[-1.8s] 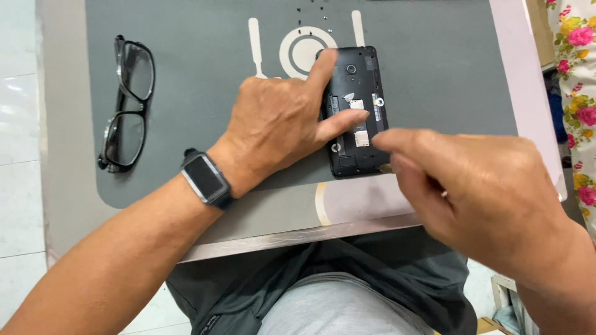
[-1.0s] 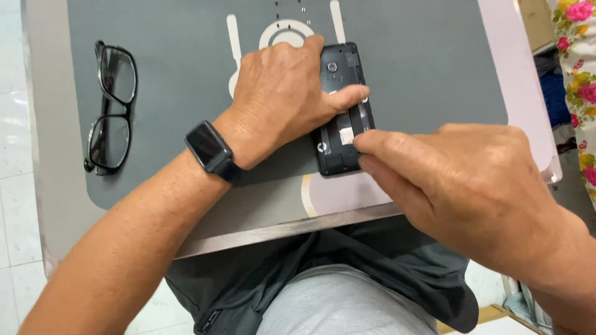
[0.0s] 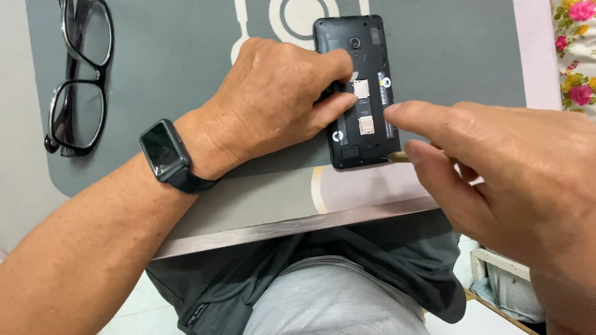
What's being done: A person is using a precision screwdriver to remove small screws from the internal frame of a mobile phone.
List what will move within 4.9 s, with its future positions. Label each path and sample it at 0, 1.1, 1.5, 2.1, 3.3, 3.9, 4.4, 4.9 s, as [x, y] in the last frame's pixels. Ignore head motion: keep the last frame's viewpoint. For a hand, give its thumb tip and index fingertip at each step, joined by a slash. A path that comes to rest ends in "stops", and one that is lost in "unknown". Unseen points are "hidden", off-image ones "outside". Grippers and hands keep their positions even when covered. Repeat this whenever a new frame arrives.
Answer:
gold precision screwdriver: [402, 157] [412, 156] [440, 158] [446, 153] [411, 155] [407, 158] [436, 161] [443, 158]
right hand: [426, 136]/[396, 115] [426, 126]/[418, 112] [423, 145]/[431, 153] [432, 140]/[422, 93] [453, 136]/[409, 122] [426, 140]/[407, 118] [409, 164]/[403, 119] [414, 148]/[411, 113]

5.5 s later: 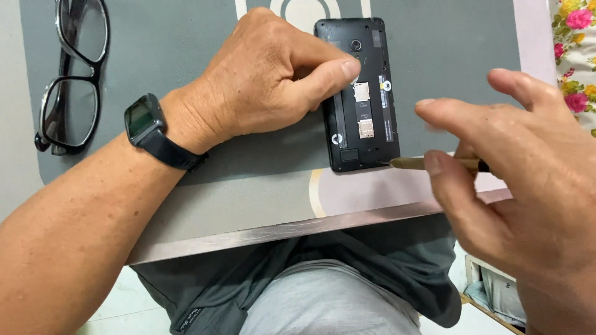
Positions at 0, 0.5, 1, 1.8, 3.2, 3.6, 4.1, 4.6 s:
gold precision screwdriver: [452, 164] [411, 162] [435, 166] [419, 171] [410, 160] [403, 161] [418, 165] [412, 164]
left hand: [343, 62]/[287, 87] [346, 77]/[339, 97] [343, 81]/[343, 92] [342, 83]/[328, 98] [341, 82]/[337, 98] [338, 86]/[347, 89] [330, 84]/[352, 96] [329, 87]/[354, 95]
right hand: [440, 145]/[423, 110] [427, 136]/[418, 116] [440, 159]/[405, 121] [426, 166]/[381, 142] [438, 141]/[415, 126] [417, 151]/[460, 174] [442, 151]/[443, 90] [440, 136]/[418, 109]

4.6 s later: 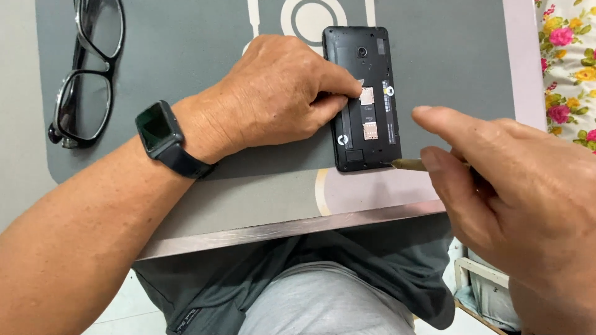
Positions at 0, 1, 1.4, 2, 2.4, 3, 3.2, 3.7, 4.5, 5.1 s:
gold precision screwdriver: [415, 165] hidden hidden [402, 163] [449, 164] [442, 164] [440, 166] [439, 168] [444, 166] [409, 162]
right hand: [442, 139]/[422, 113] [421, 141]/[408, 140] [426, 148]/[412, 136] [423, 143]/[416, 125] [422, 142]/[419, 117] [410, 154]/[420, 115] [428, 149]/[411, 118] [429, 156]/[414, 117] [417, 148]/[417, 121] [434, 151]/[411, 121]

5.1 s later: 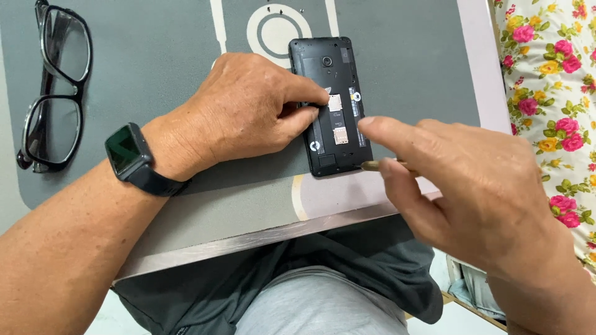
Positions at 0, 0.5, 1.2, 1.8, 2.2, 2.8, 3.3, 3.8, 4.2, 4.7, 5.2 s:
gold precision screwdriver: [374, 166] [372, 167] [405, 166] [409, 165] [385, 168] [410, 164] [407, 165] [403, 162] [404, 165] [402, 163] [389, 168]
right hand: [397, 154]/[371, 128] [394, 146]/[378, 138] [381, 157]/[397, 158] [368, 200]/[413, 141] [427, 138]/[396, 148] [390, 146]/[384, 134] [388, 160]/[372, 134] [387, 160]/[370, 129] [394, 153]/[373, 134] [385, 154]/[372, 132] [391, 160]/[361, 147]

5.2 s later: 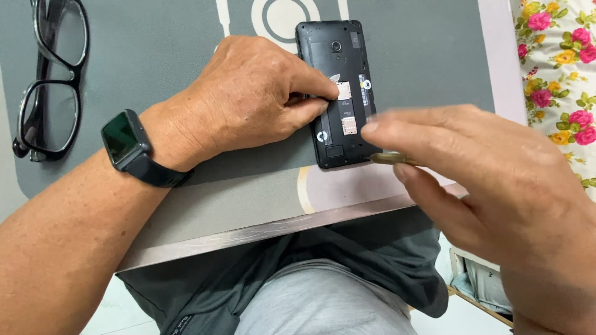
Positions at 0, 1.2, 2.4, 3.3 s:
gold precision screwdriver: [402, 159] [378, 159] [420, 157] [423, 157]
right hand: [405, 151]/[373, 136] [390, 153]/[372, 133] [388, 146]/[394, 124] [406, 139]/[394, 120]

